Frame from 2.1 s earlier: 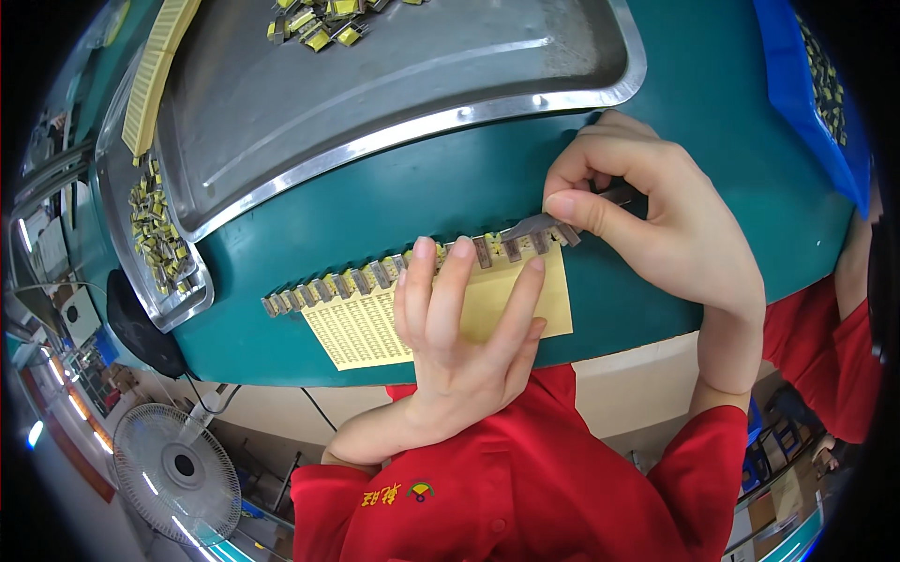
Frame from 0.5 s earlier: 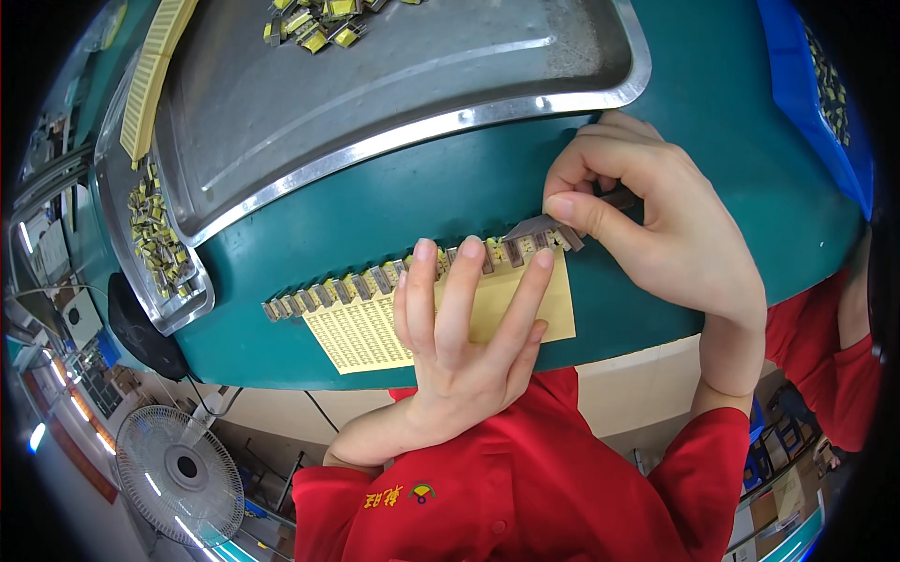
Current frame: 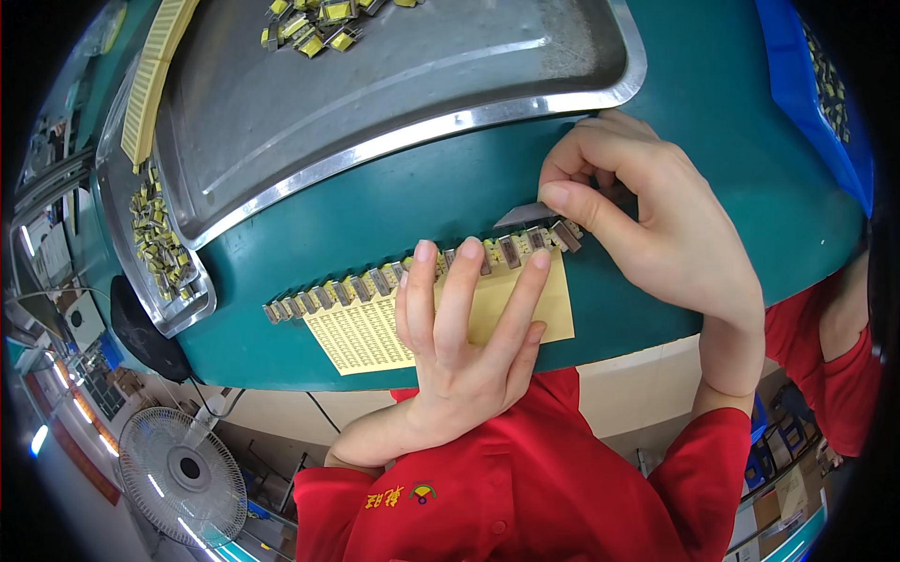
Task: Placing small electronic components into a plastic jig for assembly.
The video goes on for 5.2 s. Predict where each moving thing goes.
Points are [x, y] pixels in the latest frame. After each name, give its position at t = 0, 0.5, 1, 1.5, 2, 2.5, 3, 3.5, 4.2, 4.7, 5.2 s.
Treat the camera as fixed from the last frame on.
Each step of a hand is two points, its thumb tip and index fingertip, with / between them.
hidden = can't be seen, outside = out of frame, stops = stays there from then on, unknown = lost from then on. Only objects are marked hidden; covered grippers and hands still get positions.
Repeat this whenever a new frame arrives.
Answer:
thin metal blade: [529, 214] [578, 205] [579, 216] [578, 221] [577, 224] [577, 227] [599, 201] [601, 214] stops
left hand: [516, 319]/[532, 263] [527, 316]/[528, 260] [516, 305]/[522, 249] [522, 304]/[528, 247] [519, 308]/[522, 252] [523, 306]/[522, 251] [543, 282]/[521, 229] [549, 255]/[545, 220] [528, 309]/[538, 275] [535, 313]/[559, 273] [534, 313]/[559, 271]
right hand: [549, 195]/[563, 189] [603, 188]/[612, 184] [602, 197]/[613, 192] [597, 201]/[613, 197] [600, 208]/[612, 203] [598, 209]/[608, 204] [616, 182]/[625, 177] [618, 194]/[631, 186] [616, 193]/[626, 189] stops

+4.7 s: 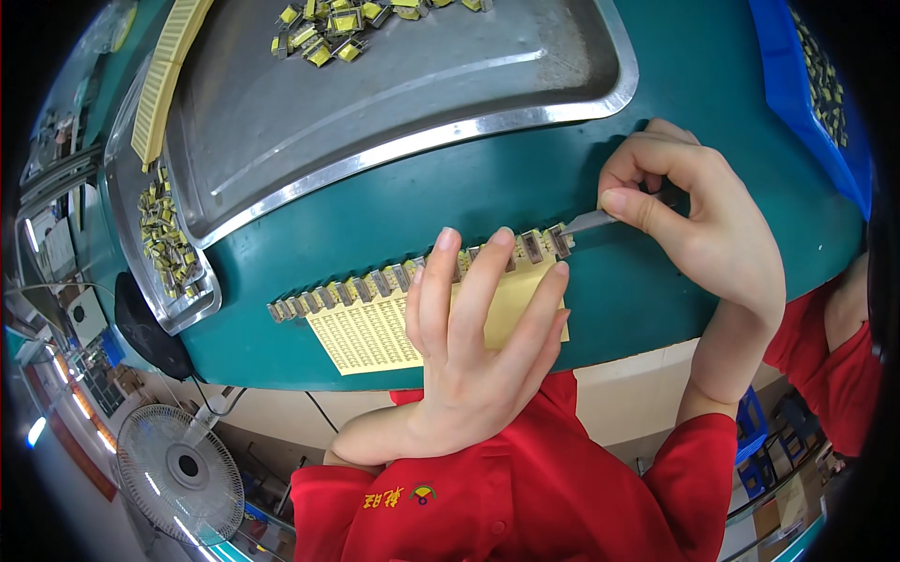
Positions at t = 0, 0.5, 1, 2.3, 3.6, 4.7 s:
thin metal blade: [593, 219] [592, 219] [592, 219] [589, 219] [610, 190] [606, 187]
left hand: [532, 316]/[555, 276] [531, 316]/[555, 274] [533, 313]/[551, 268] [517, 297]/[550, 256] [503, 362]/[516, 349] [485, 360]/[493, 340]
right hand: [608, 200]/[619, 193] [607, 198]/[618, 194] [606, 198]/[619, 194] [604, 199]/[615, 195] [623, 173]/[641, 178] [620, 172]/[635, 177]

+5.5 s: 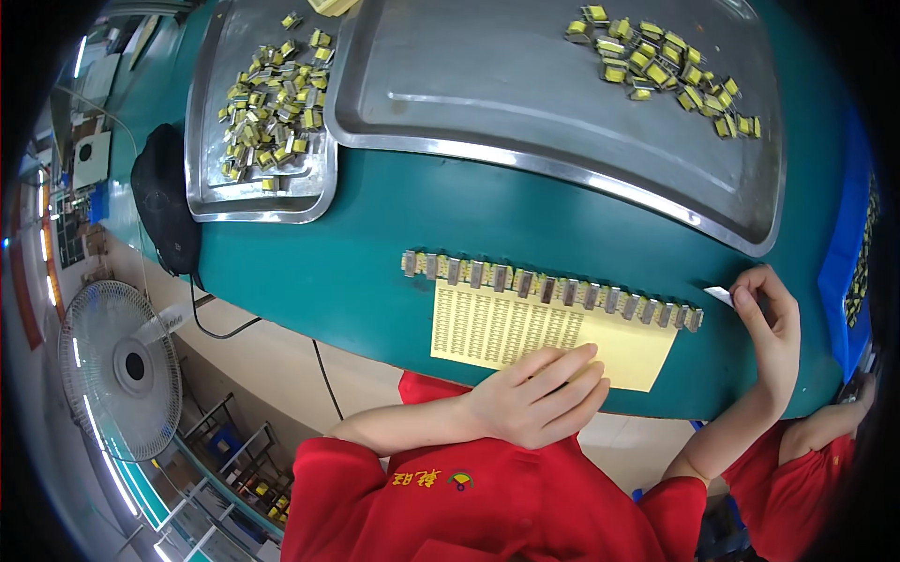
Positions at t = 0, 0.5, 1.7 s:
thin metal blade: [721, 295] [719, 292] [720, 317]
left hand: [580, 390]/[598, 379] [527, 377]/[540, 359] [472, 280]/[488, 176]
right hand: [735, 290]/[737, 295] [742, 275]/[750, 275] [554, 312]/[517, 242]

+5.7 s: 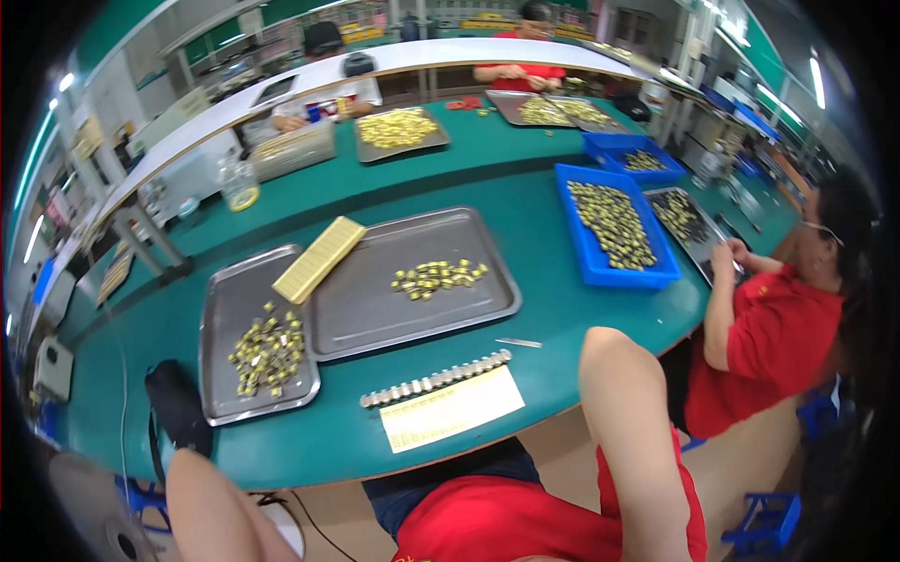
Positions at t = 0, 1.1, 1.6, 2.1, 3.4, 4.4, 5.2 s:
bunch of small yellow and grey transformers: [437, 379] [437, 379] [437, 379] [437, 379] [437, 375] [268, 350] hidden

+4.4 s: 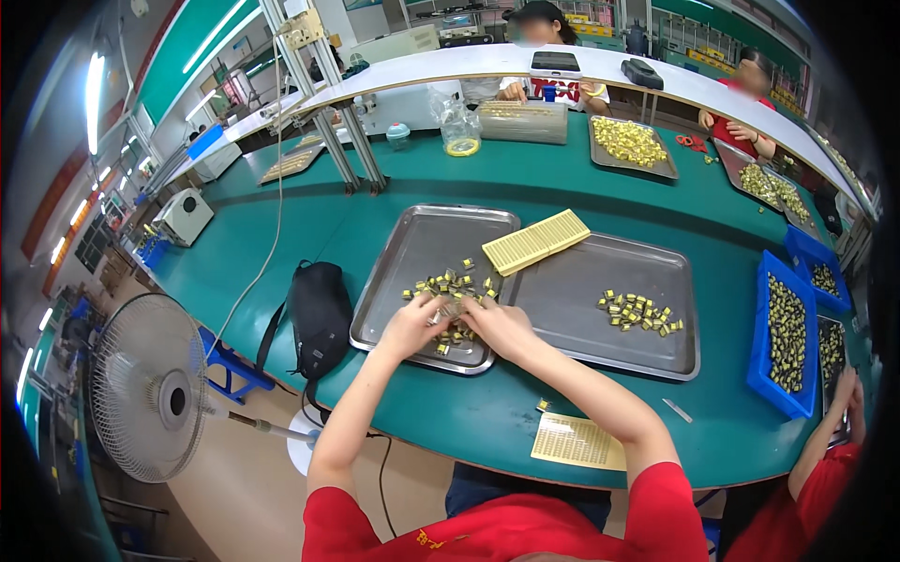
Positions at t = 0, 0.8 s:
left hand: [448, 320]/[446, 301] [415, 304]/[400, 303]
right hand: [464, 320]/[467, 302] [504, 391]/[508, 368]

